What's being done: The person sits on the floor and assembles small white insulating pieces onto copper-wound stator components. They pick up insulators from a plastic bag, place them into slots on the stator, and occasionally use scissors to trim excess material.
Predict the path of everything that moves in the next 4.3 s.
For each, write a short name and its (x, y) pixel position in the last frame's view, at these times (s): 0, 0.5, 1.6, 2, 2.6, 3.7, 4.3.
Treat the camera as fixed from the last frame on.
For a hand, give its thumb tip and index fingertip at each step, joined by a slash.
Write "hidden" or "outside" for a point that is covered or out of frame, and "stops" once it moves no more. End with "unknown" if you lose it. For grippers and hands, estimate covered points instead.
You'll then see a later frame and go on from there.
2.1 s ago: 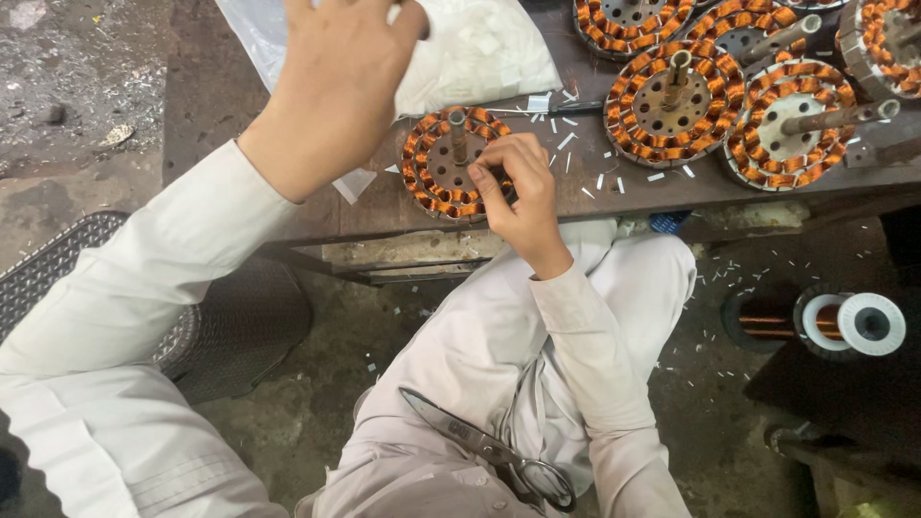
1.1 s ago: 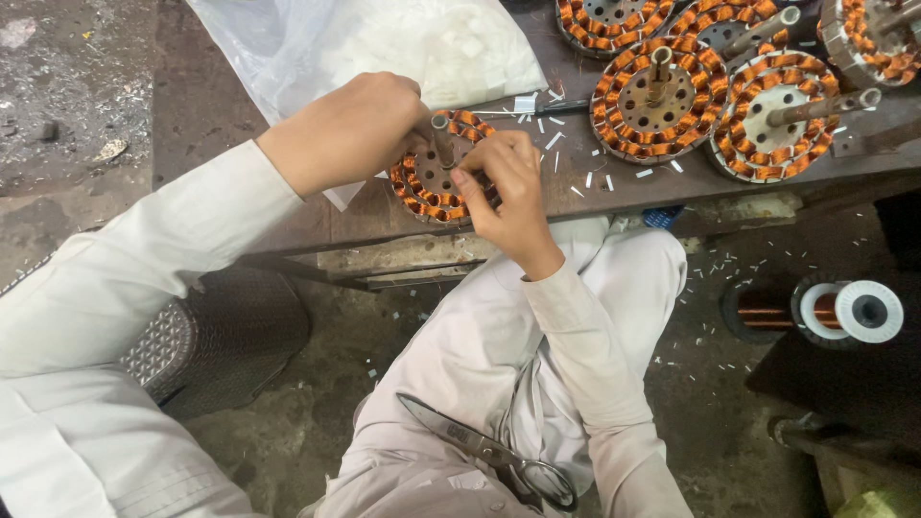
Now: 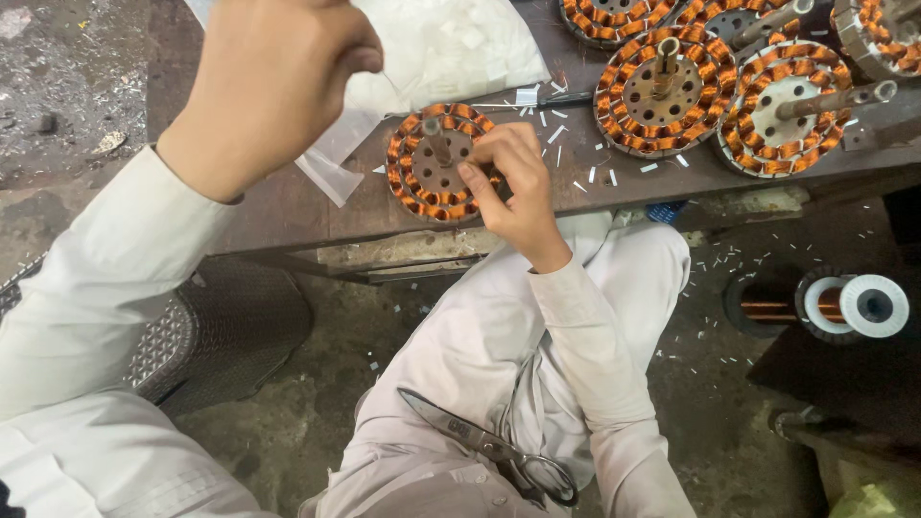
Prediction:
copper-wound stator: (445, 161) (439, 158) (428, 167) (423, 165) (430, 166) (450, 166) (450, 166)
thin copper wire strand: (399, 95) (368, 66) (430, 127) (490, 144) (476, 152) (475, 154) (458, 134)
left hand: (379, 68)/(374, 72) (309, 20)/(312, 12) (393, 112)/(383, 104) (421, 207)/(427, 187) (467, 205)/(432, 120) (412, 168)/(416, 158) (397, 133)/(394, 132)
right hand: (463, 166)/(475, 165) (472, 158)/(480, 160) (437, 160)/(443, 157) (532, 105)/(523, 129) (553, 132)/(538, 161) (535, 151)/(524, 163) (540, 139)/(539, 158)

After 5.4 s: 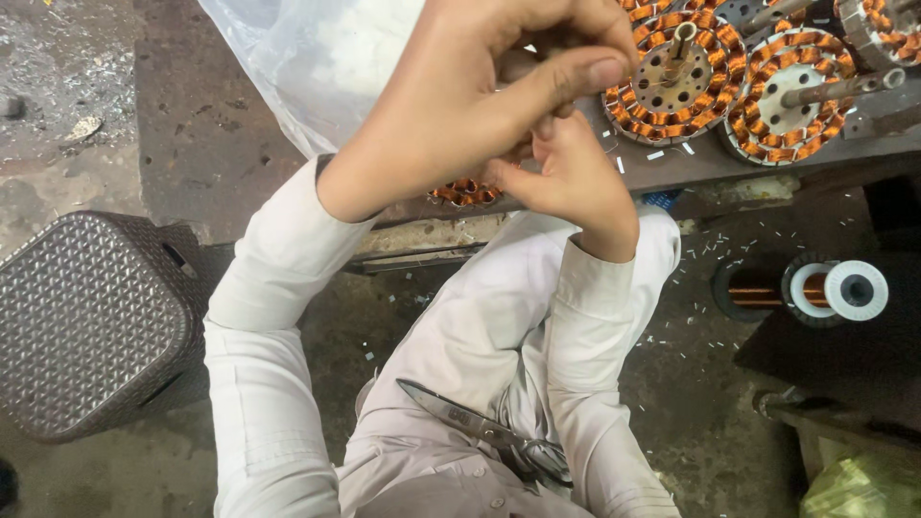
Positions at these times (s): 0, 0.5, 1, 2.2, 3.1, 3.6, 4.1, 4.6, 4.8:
copper-wound stator: (463, 190) (454, 146) stops
large metal scissors: (492, 433) (492, 433) (492, 433) (492, 433) (498, 435) (511, 367) (530, 265) (564, 90) (543, 51)
thin copper wire strand: hidden (501, 93) (513, 109) (523, 116) hidden hidden hidden hidden hidden
left hand: (599, 74)/(604, 58) (478, 165)/(484, 85) (491, 129)/(503, 115) (486, 134)/(492, 119) (429, 69)/(443, 56) (427, 59)/(448, 42) (434, 46)/(448, 25) (443, 52)/(453, 27) (441, 52)/(450, 34)
right hand: (480, 164)/(480, 111) (527, 102)/(520, 100) (533, 92)/(527, 89) (571, 114)/(575, 94) (533, 458)/(530, 431) unknown

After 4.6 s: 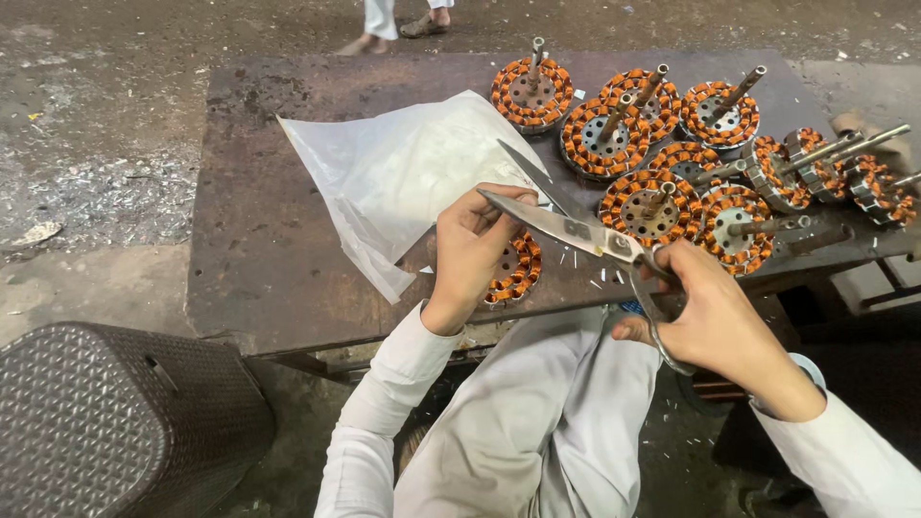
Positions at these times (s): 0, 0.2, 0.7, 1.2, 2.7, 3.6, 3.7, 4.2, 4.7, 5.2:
large metal scissors: (610, 243) (607, 221) (675, 247) outside outside stops
thin copper wire strand: hidden hidden hidden hidden (584, 282) (585, 283) (586, 282) (575, 292) (580, 287) (573, 300)
left hand: (520, 209)/(527, 194) (517, 209)/(525, 197) (516, 201)/(522, 194) (525, 202)/(529, 196) (556, 290)/(557, 265) (563, 288)/(563, 281) (564, 289)/(563, 281) (563, 298)/(565, 287) (568, 300)/(566, 287) (571, 296)/(571, 283)
right hand: (616, 334)/(658, 273) (611, 314)/(659, 247) (677, 323)/(713, 321) outside (601, 274)/(609, 278) (611, 276)/(616, 283) (611, 279)/(623, 289) (582, 299)/(586, 295) (585, 292)/(589, 289) (580, 305)/(585, 300)

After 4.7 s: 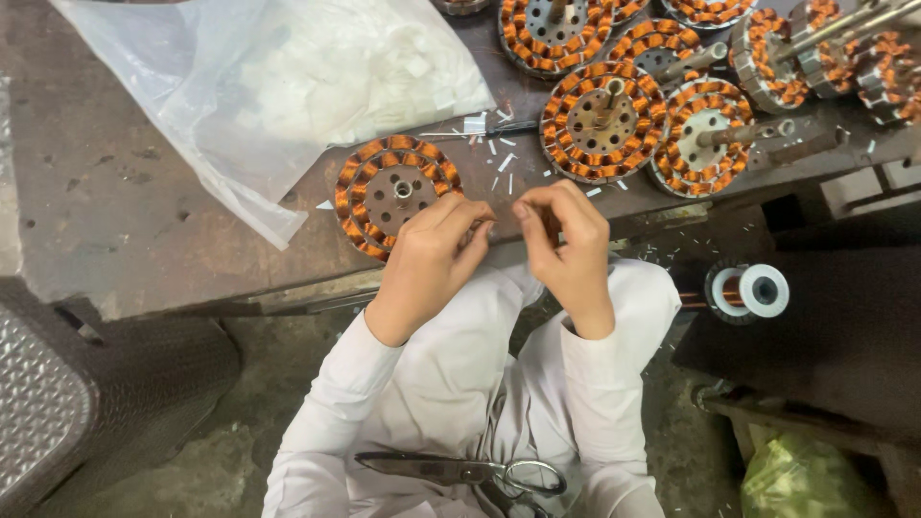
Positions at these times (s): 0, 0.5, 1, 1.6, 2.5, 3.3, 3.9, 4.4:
thin copper wire strand: (504, 213) (497, 228) (508, 225) (463, 239) (391, 260) (411, 289) (425, 297) (433, 261)
left hand: (487, 230)/(484, 214) (494, 224)/(493, 208) (495, 225)/(496, 212) (384, 254)/(373, 236) (357, 242)/(339, 213) (409, 331)/(421, 312) (436, 353)/(451, 333) (406, 274)/(414, 257)
right hand: (512, 217)/(515, 213) (506, 234)/(511, 227) (512, 235)/(521, 229) (545, 198)/(559, 194) (421, 281)/(423, 280) (427, 273)/(426, 278) (438, 282)/(425, 292) (450, 276)/(453, 280)

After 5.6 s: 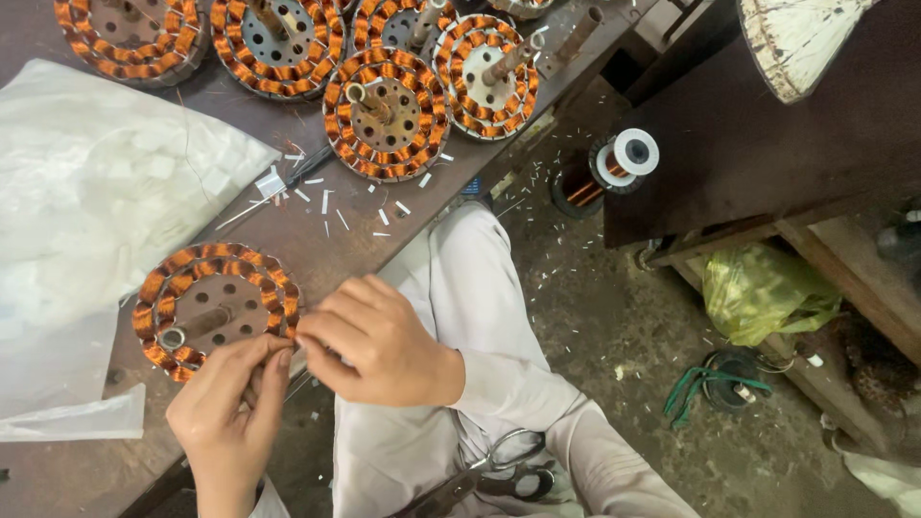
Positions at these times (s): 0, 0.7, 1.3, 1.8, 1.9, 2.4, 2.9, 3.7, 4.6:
left hand: (282, 353)/(272, 342) (281, 351)/(269, 338) (281, 348)/(270, 334) (270, 349)/(259, 335) (250, 339)/(240, 332) outside (230, 439)/(186, 443) (32, 512)/(11, 492) (37, 316)/(3, 280)
right hand: (310, 354)/(306, 341) (307, 352)/(305, 338) (312, 353)/(315, 343) (325, 361)/(334, 350) (327, 372)/(336, 362) (336, 357)/(341, 344) (313, 417)/(310, 416) (337, 483)/(331, 476) (337, 465)/(332, 465)

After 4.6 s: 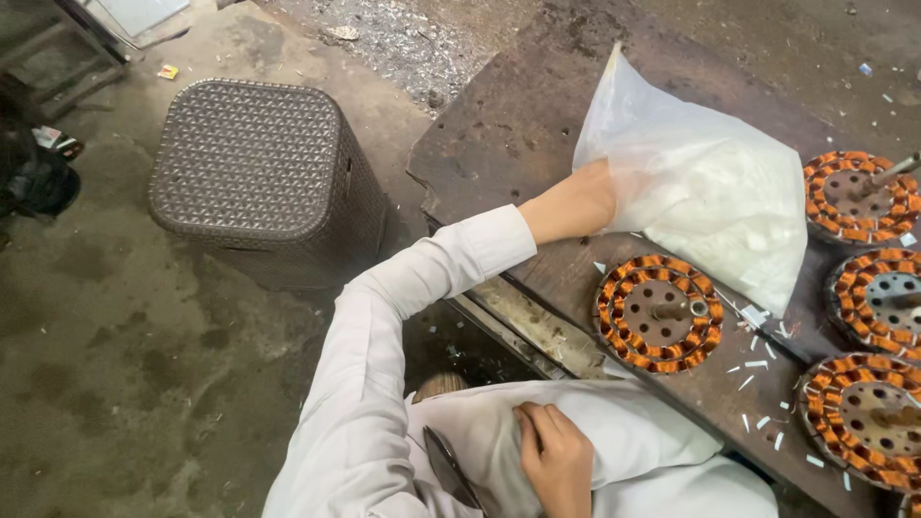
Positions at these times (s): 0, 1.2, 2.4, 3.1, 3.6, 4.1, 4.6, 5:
small white insulating pieces: hidden hidden (742, 386) outside outside outside outside outside
left hand: (631, 197)/(665, 182) (641, 170)/(667, 167) (683, 352)/(670, 341) outside/(912, 449) outside (910, 420)/(895, 395) (911, 388)/(890, 371) (907, 398)/(898, 382)
right hand: (523, 416)/(524, 411) (570, 414)/(605, 391) (861, 491)/(911, 463) outside outside outside outside outside

